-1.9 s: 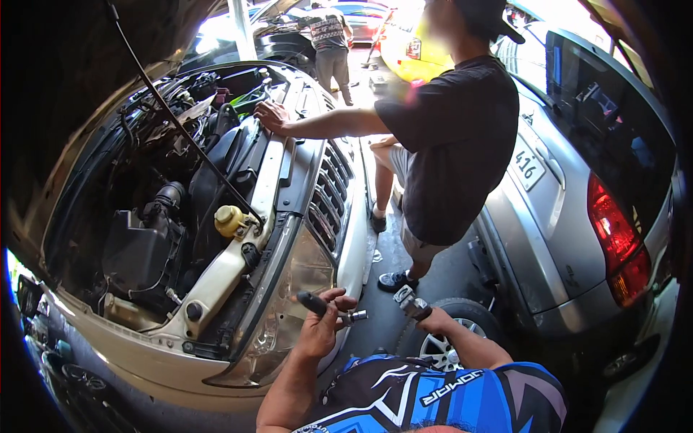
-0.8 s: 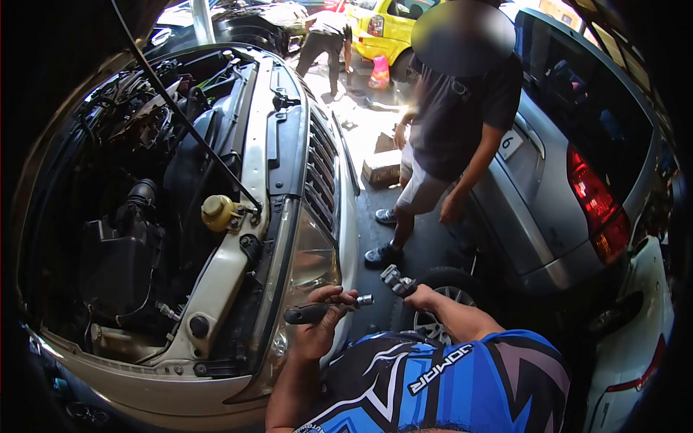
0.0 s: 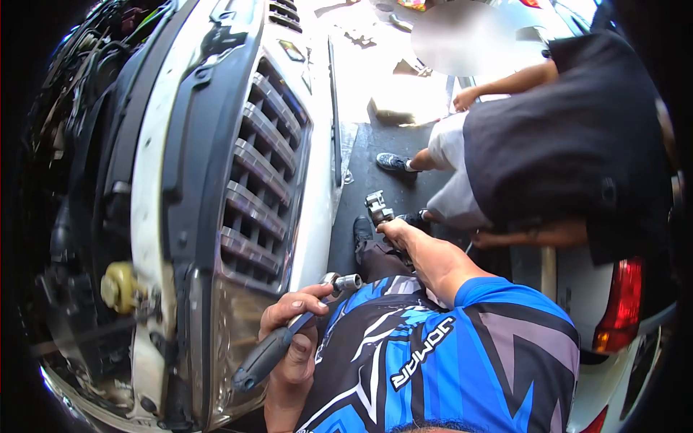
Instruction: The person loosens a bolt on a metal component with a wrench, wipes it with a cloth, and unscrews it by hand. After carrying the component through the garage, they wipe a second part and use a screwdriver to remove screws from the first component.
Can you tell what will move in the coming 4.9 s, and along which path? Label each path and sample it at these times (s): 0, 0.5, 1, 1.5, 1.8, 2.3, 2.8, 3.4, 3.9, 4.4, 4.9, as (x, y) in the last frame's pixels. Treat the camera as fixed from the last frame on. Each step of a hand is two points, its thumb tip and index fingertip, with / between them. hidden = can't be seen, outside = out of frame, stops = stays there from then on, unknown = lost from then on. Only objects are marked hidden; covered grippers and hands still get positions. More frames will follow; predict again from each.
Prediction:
ratchet wrench with socket: (292, 327) (315, 124) outside outside hidden hidden hidden hidden hidden hidden hidden
silver metal valve housing with pipe: (379, 210) (392, 130) (409, 106) (421, 86) (421, 82) (422, 61) (406, 42) outside outside (402, 10) (404, 13)
black cylindrical valve actuator: hidden hidden hidden hidden hidden hidden hidden (416, 58) (416, 58) (417, 66) (415, 77)
left hand: (305, 350)/(299, 300) (320, 147)/(305, 108) outside outside (220, 3)/outside (204, 11)/(185, 12) outside outside outside/(387, 0) (396, 9)/(396, 17) (397, 11)/(398, 19)
right hand: (374, 228)/(378, 230) (387, 142)/(391, 148) (406, 112)/(407, 118) (418, 88)/(420, 94) (418, 82)/(421, 89) (421, 61)/(424, 68) (403, 40)/(407, 47) outside (388, 15)/(384, 19) (416, 71)/(412, 73) (410, 77)/(410, 85)

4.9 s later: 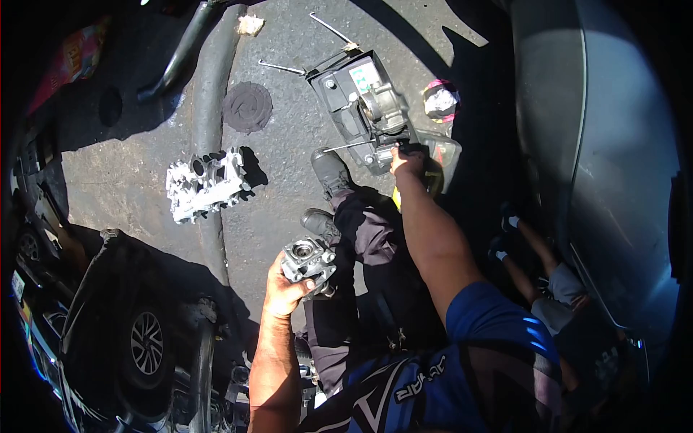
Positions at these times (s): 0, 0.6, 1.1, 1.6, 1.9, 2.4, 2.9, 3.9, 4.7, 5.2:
silver metal valve housing with pipe: (309, 263) (301, 271) (287, 290) (352, 294) (411, 268) (456, 191) (440, 159) (427, 168) stops
black cylindrical valve actuator: (407, 153) (406, 172) (388, 263) (452, 314) (467, 305) (449, 295) (434, 294) (478, 298) (547, 343) (517, 388)
left hand: (312, 285)/(308, 248) (310, 302)/(303, 261) (302, 337)/(303, 292) (369, 344)/(384, 305) (433, 312)/(441, 268) (476, 207)/(471, 197) (459, 169)/(450, 166) (464, 239)/(459, 227) (536, 338)/(533, 333) (507, 382)/(505, 378)
right hand: (389, 147)/(405, 154) (408, 169)/(407, 167) (403, 255)/(393, 254) (453, 309)/(437, 296) (458, 311)/(449, 297) (438, 304)/(436, 290) (429, 296)/(424, 289) (469, 302)/(468, 286) (497, 359)/(496, 347) (478, 397)/(479, 385)

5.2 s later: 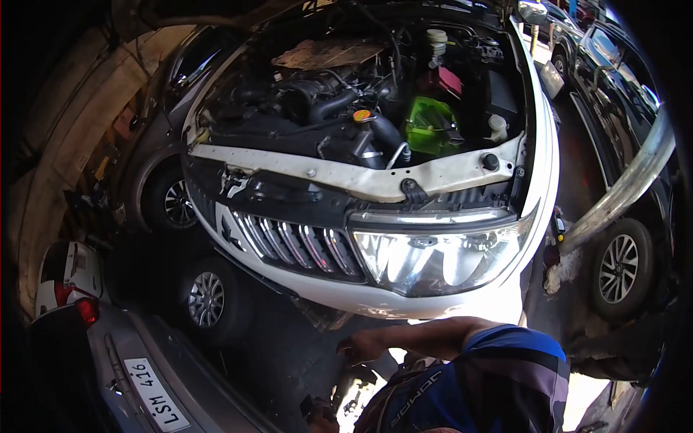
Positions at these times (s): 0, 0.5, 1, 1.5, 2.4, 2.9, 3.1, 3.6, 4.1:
black cylindrical valve actuator: (312, 409) (322, 362) (369, 425) outside outside outside outside outside outside
yellow and pink cloth: outside outside outside outside outside outside (339, 424) (338, 422) outside
left hand: (324, 403)/(326, 401) (339, 368)/(336, 360) (379, 423)/(367, 418) outside outside outside outside outside outside
right hand: (348, 367)/(340, 353) (362, 349)/(352, 340) (385, 394)/(377, 392) outside outside outside outside (345, 425)/(344, 426) outside

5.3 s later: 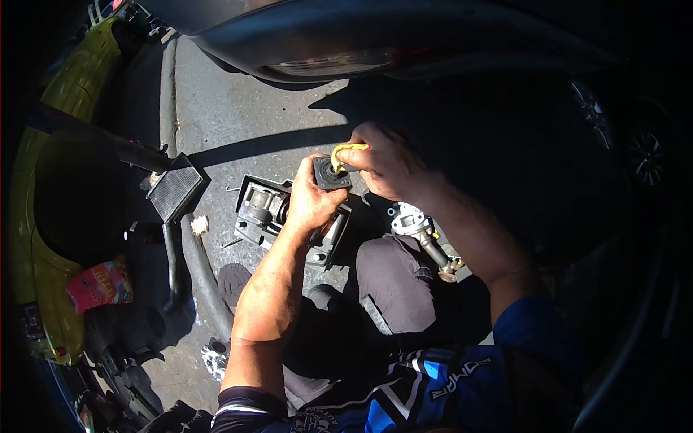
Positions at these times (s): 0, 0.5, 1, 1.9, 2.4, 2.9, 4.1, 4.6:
yellow and pink cloth: (349, 154) (393, 204) (402, 211) (403, 205) (396, 219) (380, 209) (372, 218) (370, 170)
left hand: (341, 189)/(325, 161) (340, 190)/(327, 160) (341, 196)/(329, 164) (342, 190)/(327, 159) (340, 193)/(326, 163) (339, 188)/(322, 161) (323, 180)/(313, 156) (338, 192)/(328, 171)
right hand: (361, 164)/(346, 159) (359, 172)/(351, 163) (358, 177)/(346, 170) (370, 166)/(359, 158) (352, 176)/(342, 168) (342, 170)/(332, 160) (335, 170)/(335, 167) (370, 173)/(367, 169)

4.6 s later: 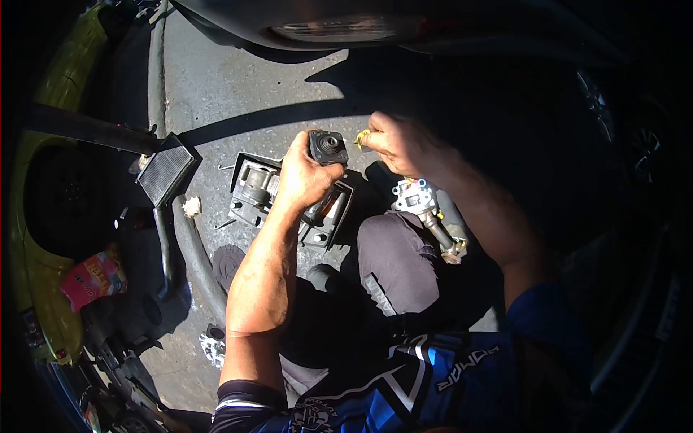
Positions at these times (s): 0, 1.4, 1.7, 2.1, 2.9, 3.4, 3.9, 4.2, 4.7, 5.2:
silver metal valve housing with pipe: (418, 201) (358, 220) (317, 227) (274, 291) (249, 360) (248, 385) (247, 391) (253, 379) (255, 393) (253, 411)
black cylindrical valve actuator: (328, 148) (314, 198) (249, 190) (200, 293) (217, 371) (242, 407) (254, 403) (243, 402) (248, 410) (256, 420)
yellow and pink cloth: (365, 140) (403, 127) stops
grey metal throttle body: (258, 182) (258, 182) (258, 182) (258, 182) (258, 182) (258, 182) (263, 208) (265, 191) (259, 191) (211, 306)
left hand: (336, 165)/(323, 141) (296, 222)/(307, 177) (257, 214)/(238, 136) (222, 316)/(168, 237) (260, 378)/(238, 356) (279, 408)/(239, 378) (280, 401)/(249, 379) (278, 394)/(239, 377) (279, 408)/(241, 382) (286, 416)/(247, 398)
right hand: (371, 144)/(367, 139) (400, 218)/(377, 185) (358, 223)/(355, 210) (312, 279)/(311, 267) (324, 339)/(283, 322) (309, 354)/(261, 351) (287, 218)/(290, 162) (293, 185)/(304, 135) (292, 171)/(301, 113) (234, 286)/(214, 250)

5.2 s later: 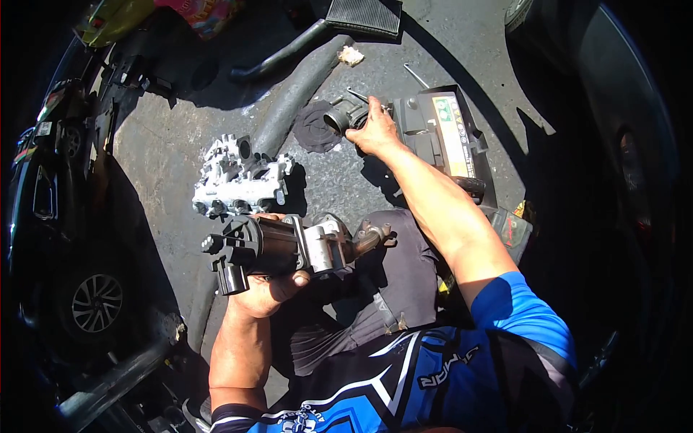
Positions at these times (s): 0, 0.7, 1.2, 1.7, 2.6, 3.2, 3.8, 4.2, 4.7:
silver metal valve housing with pipe: (327, 244) (318, 242) (315, 247) (356, 290) (367, 249) (374, 222) (363, 247) (376, 253) (373, 262)
black cylindrical valve actuator: (257, 248) (253, 251) (253, 255) (310, 253) (335, 201) (334, 186) (324, 195) (345, 203) (416, 236)
grey metal throttle body: (346, 117) (370, 131) (364, 148) stops
small metal screw: hidden hidden hidden hidden hidden (433, 133) (428, 146) (424, 159) (415, 183)
left hand: (306, 283)/(275, 216) (301, 278)/(267, 220) (301, 282)/(273, 219) (349, 303)/(301, 251) (389, 264)/(340, 204) (370, 233)/(339, 187) (362, 239)/(337, 185) (383, 252)/(351, 193) (397, 278)/(386, 215)
right hand: (348, 133)/(373, 97) (379, 156)/(393, 123) (439, 139)/(430, 130) (441, 127)/(445, 128) (460, 110)/(462, 110) (453, 135)/(452, 135) (377, 216)/(371, 197) (394, 233)/(393, 213) (427, 190)/(426, 176)

